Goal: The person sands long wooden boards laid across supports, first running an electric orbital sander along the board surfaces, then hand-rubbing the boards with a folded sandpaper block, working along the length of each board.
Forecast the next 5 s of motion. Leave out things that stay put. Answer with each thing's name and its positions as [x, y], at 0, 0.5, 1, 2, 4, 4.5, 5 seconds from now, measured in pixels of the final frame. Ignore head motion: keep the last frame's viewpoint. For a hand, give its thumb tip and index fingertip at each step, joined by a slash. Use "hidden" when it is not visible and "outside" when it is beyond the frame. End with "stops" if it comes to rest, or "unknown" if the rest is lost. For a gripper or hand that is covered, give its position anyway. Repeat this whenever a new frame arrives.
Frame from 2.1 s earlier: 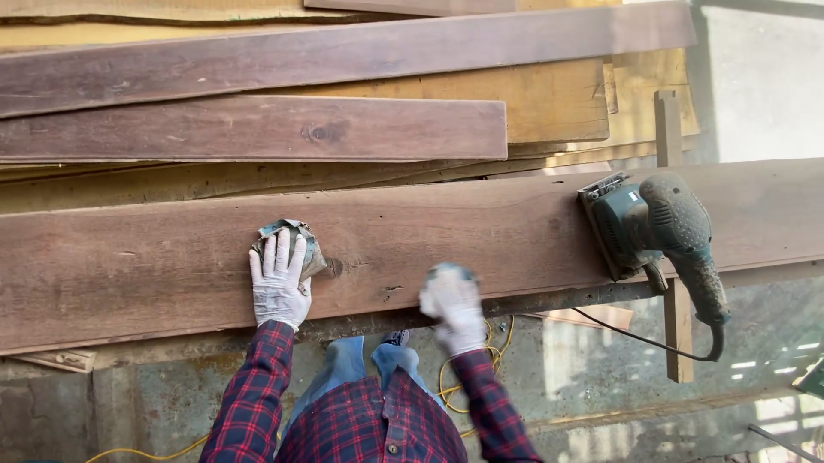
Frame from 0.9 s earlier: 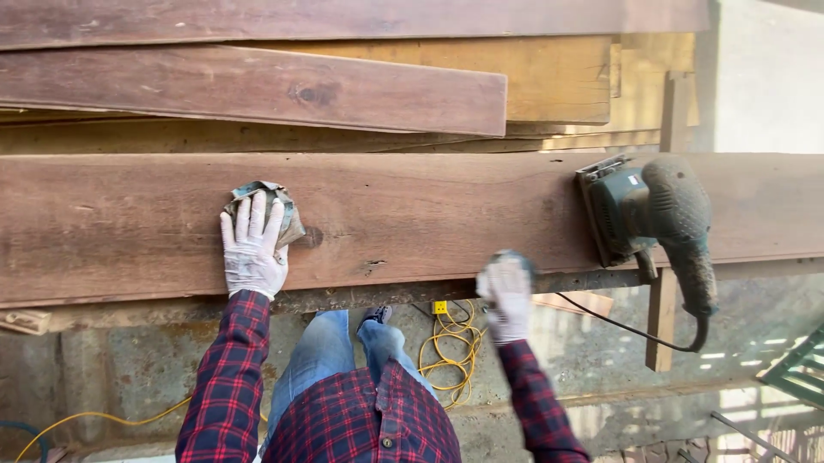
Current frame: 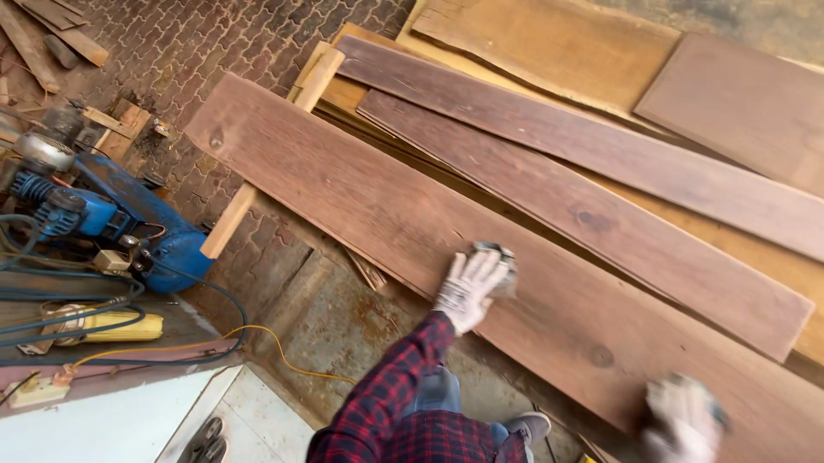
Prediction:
crumpled grey-blue sandpaper: [492, 266] [369, 199] [337, 217] [327, 242] [275, 113] [215, 131] [251, 151]
folded blue sandpaper: [690, 401] [448, 258] [395, 188] [412, 224] hidden hidden hidden
left hand: [488, 301]/[502, 264] [388, 222]/[373, 186] [361, 227]/[332, 207] [350, 248]/[322, 234] [295, 125]/[280, 107] [250, 142]/[236, 128] [272, 170]/[261, 146]
right hand: [650, 423]/[648, 386] [464, 279]/[449, 255] [395, 214]/[377, 196] [423, 242]/[389, 233] unknown

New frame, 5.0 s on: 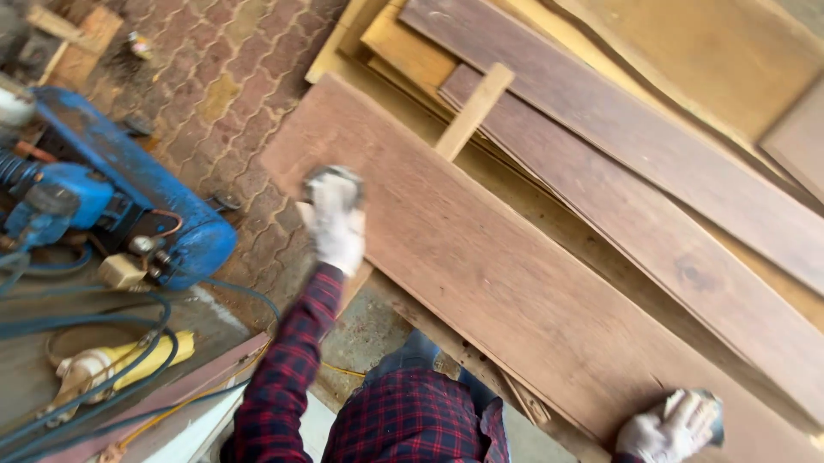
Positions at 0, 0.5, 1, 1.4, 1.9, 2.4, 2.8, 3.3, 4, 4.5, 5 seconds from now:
crumpled grey-blue sandpaper: [333, 186] [556, 354] [598, 388] [512, 279] [576, 337] [667, 420] [657, 412] [672, 417] outside outside outside
folded blue sandpaper: hidden [675, 410] [653, 410] outside outside outside outside outside outside outside outside
left hand: [365, 217]/[348, 181] [532, 376]/[566, 351] [571, 408]/[602, 379] [519, 310]/[526, 281] [560, 370]/[593, 344] [635, 439]/[681, 431] [628, 431]/[671, 424] [637, 437]/[689, 432] outside stops

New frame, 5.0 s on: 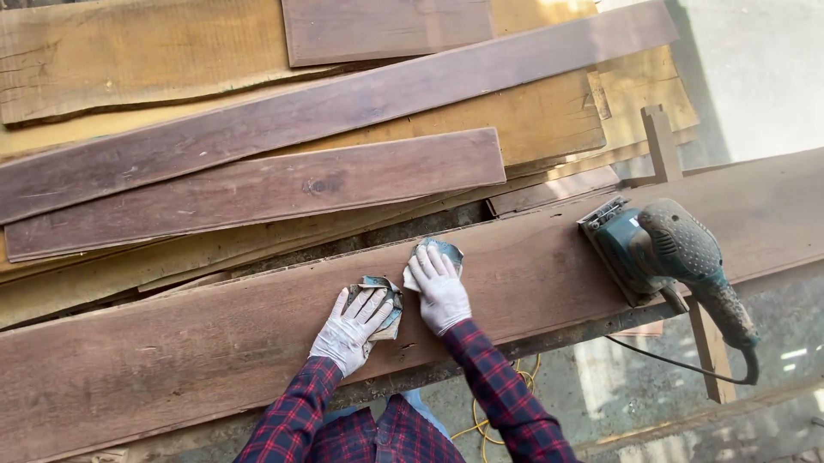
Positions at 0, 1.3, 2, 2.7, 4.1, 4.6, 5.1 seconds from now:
folded blue sandpaper: [435, 261] [437, 293] [526, 272] [539, 263] [432, 290] [426, 260] [411, 264]
right hand: [434, 285]/[419, 258] [462, 297]/[444, 274] [506, 285]/[499, 269] [519, 287]/[511, 264] [438, 310]/[427, 283] [426, 281]/[418, 254] [427, 286]/[409, 259]

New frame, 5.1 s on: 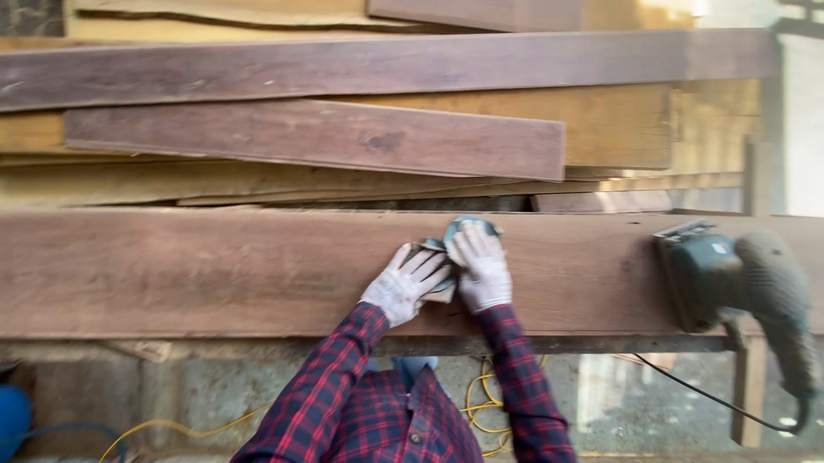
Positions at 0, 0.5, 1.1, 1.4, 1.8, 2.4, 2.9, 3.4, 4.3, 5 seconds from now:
crumpled grey-blue sandpaper: [433, 268] [297, 257] [305, 242] [303, 240] [301, 239] [324, 247] [319, 251] [323, 250] [355, 258] [196, 260]
folded blue sandpaper: [471, 237] [423, 239] [354, 276] [488, 290] [494, 311] [601, 301] [652, 292] [616, 278] [539, 260] [374, 246]
left hand: [419, 303]/[447, 267] [304, 291]/[310, 254] [312, 277]/[317, 239] [310, 276]/[315, 235] [307, 275]/[313, 235] [333, 280]/[338, 243] [328, 286]/[334, 249] [331, 286]/[338, 248] [359, 296]/[366, 253] [214, 290]/[214, 254]
right hand: [482, 262]/[472, 230] [426, 267]/[414, 242] [361, 299]/[355, 267] [460, 297]/[466, 276] [462, 318]/[463, 299] [557, 299]/[564, 279] [617, 296]/[630, 278] [489, 305]/[487, 274] [522, 283]/[522, 263] [369, 273]/[353, 255]

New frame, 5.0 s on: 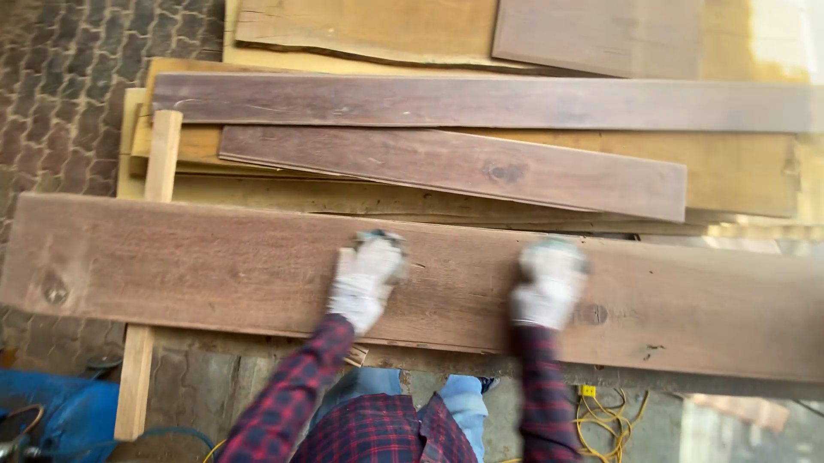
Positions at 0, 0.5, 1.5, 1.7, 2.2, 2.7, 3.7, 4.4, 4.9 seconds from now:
crumpled grey-blue sandpaper: [380, 255] [328, 239] [386, 248] [388, 246] [390, 247] [388, 249] [508, 277] [495, 275] [507, 270]
folded blue sandpaper: [554, 257] [593, 237] [566, 308] [609, 321] [666, 338] [638, 298] [662, 269] [806, 277] [773, 321]
left hand: [390, 285]/[400, 251] [340, 273]/[340, 234] [393, 283]/[400, 242] [395, 282]/[402, 241] [397, 283]/[403, 243] [396, 283]/[401, 243] [498, 315]/[525, 279] [486, 312]/[515, 275] [504, 304]/[534, 268]
right hand: [543, 283]/[532, 264] [551, 250]/[554, 223] [523, 332]/[516, 298] [529, 327]/[526, 293] [503, 318]/[504, 283] [608, 307]/[610, 282] [642, 288]/[648, 265] [757, 278]/[772, 259] [731, 336]/[742, 307]

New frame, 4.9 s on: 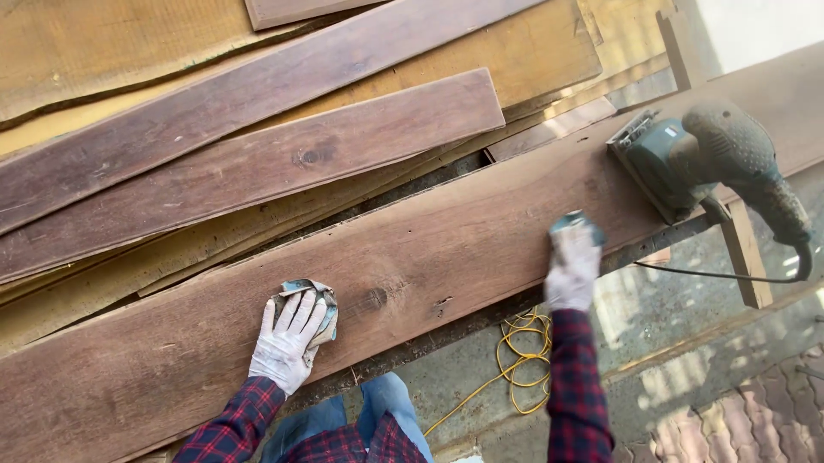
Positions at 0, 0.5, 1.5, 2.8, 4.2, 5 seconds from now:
crumpled grey-blue sandpaper: [308, 307] [462, 262] [401, 264] [400, 270] [408, 278] [398, 278]
folded blue sandpaper: [575, 233] [591, 224] [510, 281] [561, 281] [543, 198] [426, 209]
left hand: [323, 340]/[333, 293] [446, 295]/[478, 259] [393, 301]/[423, 262] [389, 309]/[417, 270] [395, 318]/[423, 275] [390, 315]/[411, 267]
right hand: [551, 260]/[548, 231] [570, 237]/[580, 216] [497, 300]/[508, 273] [525, 302]/[531, 281] [533, 200]/[531, 190] [444, 234]/[418, 209]

